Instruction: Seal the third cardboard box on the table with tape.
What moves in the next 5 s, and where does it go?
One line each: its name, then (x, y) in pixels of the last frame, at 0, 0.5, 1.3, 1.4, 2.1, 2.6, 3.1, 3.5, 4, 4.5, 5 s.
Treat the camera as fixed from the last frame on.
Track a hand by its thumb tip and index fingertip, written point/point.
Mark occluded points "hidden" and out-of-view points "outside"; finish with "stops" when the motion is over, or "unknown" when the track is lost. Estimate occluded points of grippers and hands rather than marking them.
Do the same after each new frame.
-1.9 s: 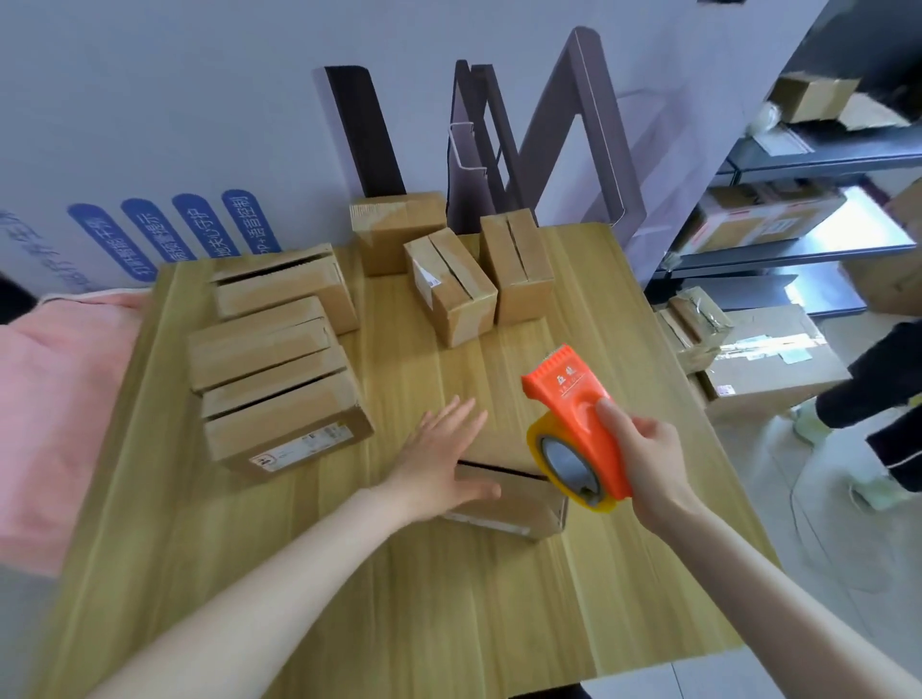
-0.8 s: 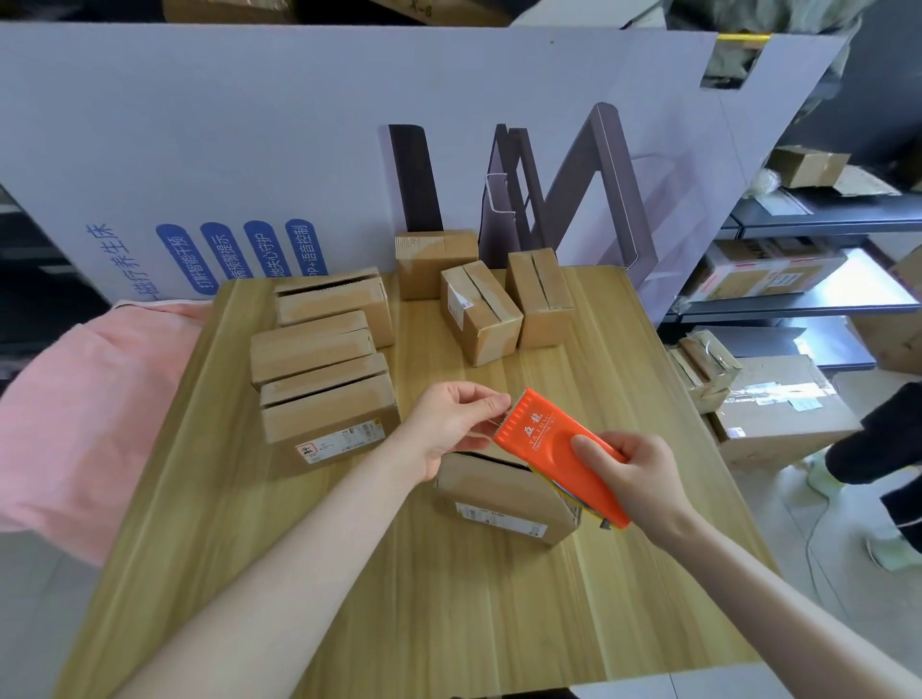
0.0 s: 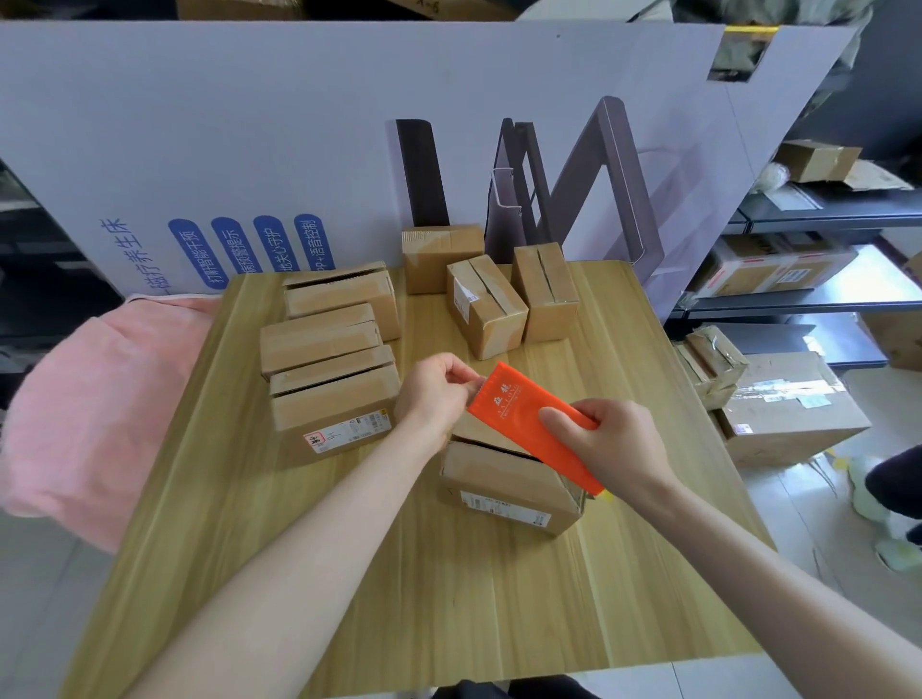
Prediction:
orange tape dispenser with tape roll: (536, 428) (606, 456) (561, 451) (560, 450) (559, 452) (558, 450) (571, 448) (606, 464) (659, 484) (634, 474) (615, 478)
small cardboard box with long white label: (511, 477) (511, 477) (511, 477) (511, 477) (515, 473) (517, 480) (521, 475) (521, 471) (527, 467) (527, 468) (518, 467)
left hand: (478, 377)/(476, 382) (426, 405)/(420, 408) (443, 434)/(438, 440) (447, 435)/(442, 443) (459, 433)/(453, 439) (510, 420)/(513, 422) (510, 418)/(503, 436) (513, 415)/(502, 435) (514, 418)/(502, 435) (516, 416)/(504, 436) (539, 433)/(524, 434)
right hand: (545, 410)/(557, 436) (595, 426)/(620, 450) (548, 430)/(584, 438) (544, 427)/(580, 434) (543, 425)/(579, 433) (543, 429)/(582, 438) (560, 428)/(596, 444) (593, 441)/(626, 458) (648, 462)/(676, 479) (620, 445)/(648, 457) (611, 455)/(617, 461)

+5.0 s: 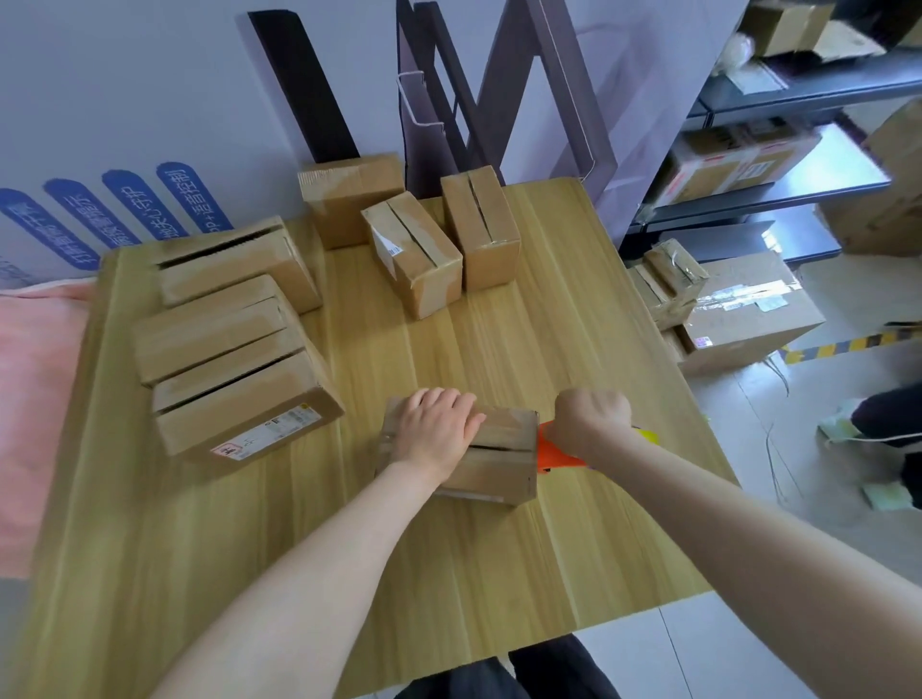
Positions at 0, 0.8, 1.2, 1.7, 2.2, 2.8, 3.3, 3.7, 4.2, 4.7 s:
orange tape dispenser with tape roll: (569, 448) (544, 407) (514, 401) (514, 400) (482, 411) (584, 436) (551, 432) (522, 433) (513, 428) (514, 436)
small cardboard box with long white label: (461, 451) (422, 490) (418, 524) (418, 524) (418, 524) (418, 524) (418, 524) (418, 524) (426, 520) (429, 518)
left hand: (481, 411)/(468, 408) (400, 445)/(362, 432) (414, 357)/(434, 356) (439, 365)/(441, 365) (409, 357)/(407, 365) (372, 395)/(368, 408) (380, 418)/(381, 426) (376, 426)/(371, 427) (397, 430)/(402, 453) (395, 430)/(402, 454)
right hand: (563, 423)/(570, 428) (560, 384)/(560, 417) (529, 381)/(526, 403) (526, 375)/(521, 397) (488, 397)/(501, 410) (575, 411)/(605, 434) (543, 409)/(578, 420) (516, 409)/(552, 423) (506, 402)/(535, 412) (490, 414)/(509, 427)

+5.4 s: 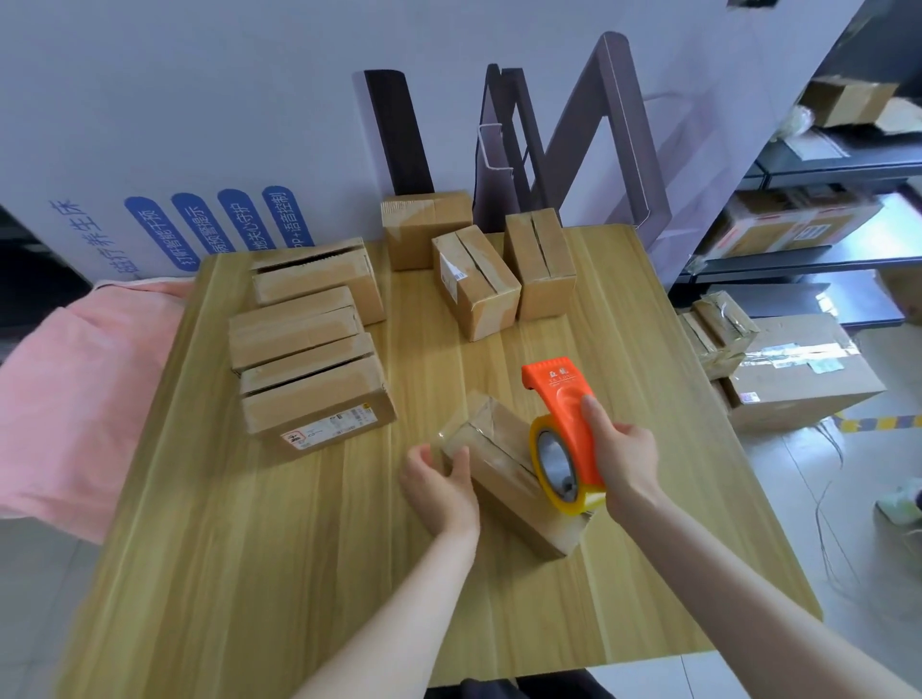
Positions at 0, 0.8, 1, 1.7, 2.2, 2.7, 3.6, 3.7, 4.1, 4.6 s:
left hand: (459, 446)/(433, 448) (490, 443)/(492, 403) (493, 448)/(495, 410) (456, 453)/(439, 445) (453, 453)/(438, 445) (457, 441)/(458, 382) (480, 404)/(487, 406) (481, 404)/(467, 396) (445, 449)/(438, 444) (459, 420)/(441, 403)

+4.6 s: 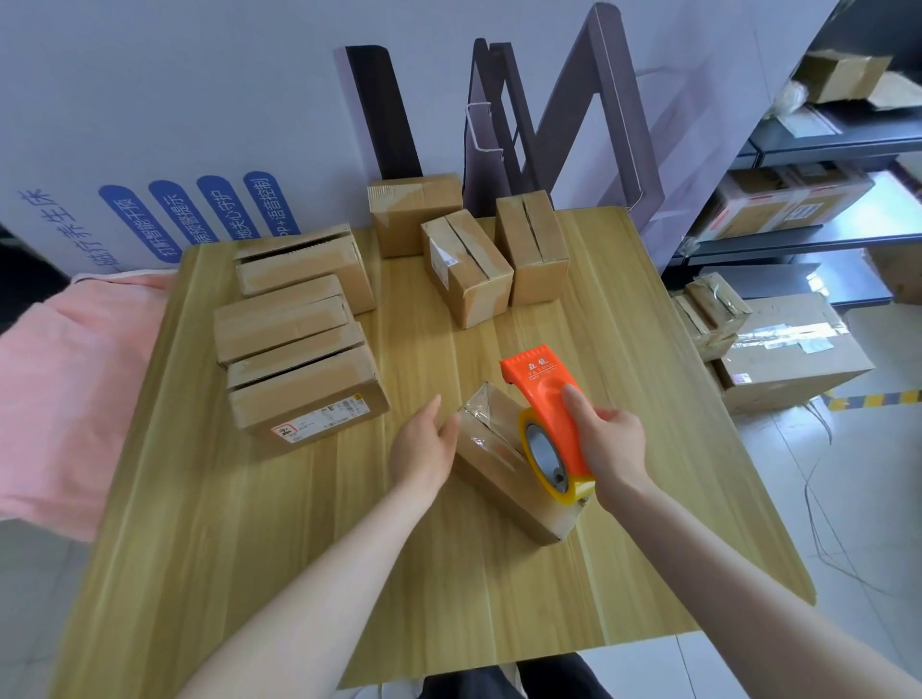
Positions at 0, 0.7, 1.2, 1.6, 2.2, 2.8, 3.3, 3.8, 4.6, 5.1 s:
orange tape dispenser with tape roll: (550, 425) (603, 410) (586, 422) (580, 420) (550, 416) (646, 470) (610, 469) (591, 457) (570, 454) (562, 426)
small cardboard box with long white label: (513, 464) (500, 457) (477, 498) (466, 502) (466, 502) (466, 502) (466, 502) (469, 499) (486, 503) (531, 494)
left hand: (453, 408)/(434, 392) (477, 420)/(466, 386) (469, 423)/(455, 407) (509, 374)/(516, 373) (474, 363)/(483, 364) (451, 385)/(455, 385) (459, 402)/(462, 406) (455, 399)/(447, 391) (464, 413)/(452, 408) (469, 431)/(443, 429)
right hand: (568, 383)/(570, 434) (625, 373)/(616, 417) (598, 395)/(598, 431) (588, 397)/(591, 420) (559, 399)/(565, 423) (646, 444)/(671, 477) (605, 446)/(632, 467) (586, 433)/(618, 454) (566, 431)/(591, 455) (590, 385)/(576, 434)

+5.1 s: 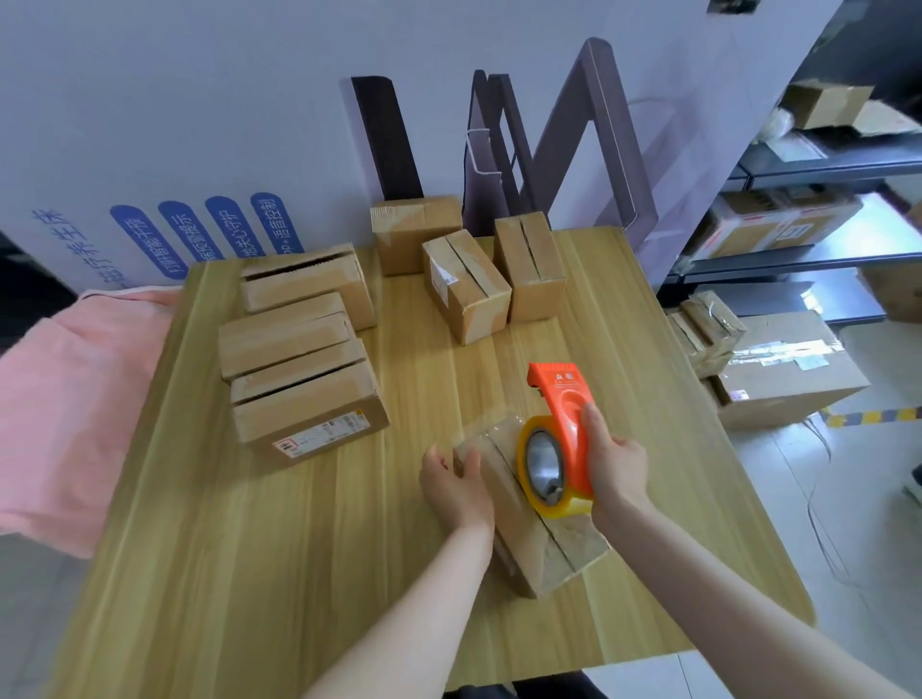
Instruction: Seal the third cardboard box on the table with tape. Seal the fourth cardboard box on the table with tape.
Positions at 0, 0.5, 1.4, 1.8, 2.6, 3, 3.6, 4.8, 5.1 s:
orange tape dispenser with tape roll: (559, 441) (572, 450) (592, 452) (591, 450) (626, 423) (633, 406) (602, 361) hidden hidden
small cardboard box with long white label: (529, 509) (533, 510) (535, 507) (528, 504) (510, 467) (479, 414) (424, 377) (443, 305) (443, 305)
left hand: (468, 447)/(442, 444) (471, 448)/(492, 407) (502, 433)/(493, 392) (470, 440)/(460, 425) (445, 455)/(421, 447) (502, 440)/(494, 392) (450, 364)/(426, 342) unknown
right hand: (585, 400)/(572, 449) (595, 415)/(593, 471) (618, 410)/(607, 460) (617, 410)/(610, 457) (654, 391)/(644, 437) (658, 372)/(647, 418) (622, 326)/(615, 370) unknown

